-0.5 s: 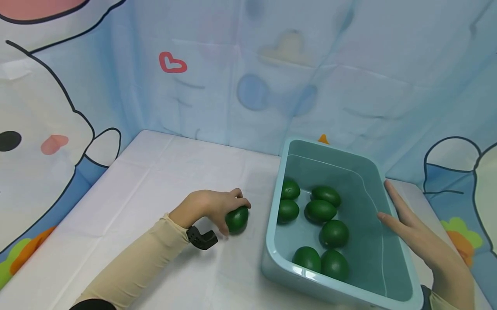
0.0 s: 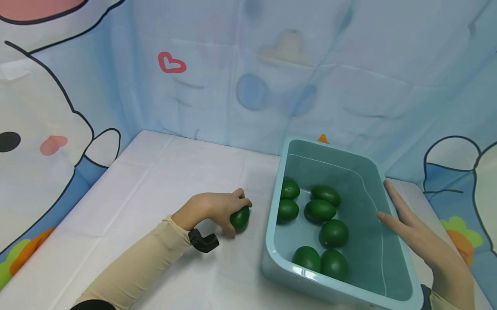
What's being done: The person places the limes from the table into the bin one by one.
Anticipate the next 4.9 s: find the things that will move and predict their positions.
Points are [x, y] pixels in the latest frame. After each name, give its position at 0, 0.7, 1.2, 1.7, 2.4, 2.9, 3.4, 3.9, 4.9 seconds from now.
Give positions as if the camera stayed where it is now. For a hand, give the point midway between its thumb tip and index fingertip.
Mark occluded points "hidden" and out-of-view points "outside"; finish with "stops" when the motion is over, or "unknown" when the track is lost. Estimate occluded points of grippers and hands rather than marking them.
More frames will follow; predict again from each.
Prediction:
green lime: [239, 217] [241, 196] [245, 186] [251, 176] [260, 177] [268, 187] [274, 191] stops
left hand: [258, 217] [259, 196] [263, 188] [269, 178] [275, 179] [281, 189] [282, 194] stops

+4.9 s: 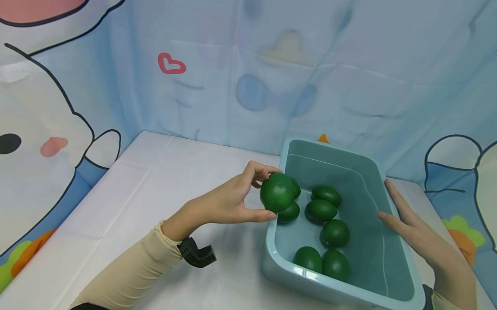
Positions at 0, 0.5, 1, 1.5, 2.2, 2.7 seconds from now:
green lime: [277, 193] [279, 193] [283, 196] [286, 197] [291, 200] [307, 234]
left hand: [284, 197] [285, 197] [290, 199] [290, 198] [296, 203] [295, 201]

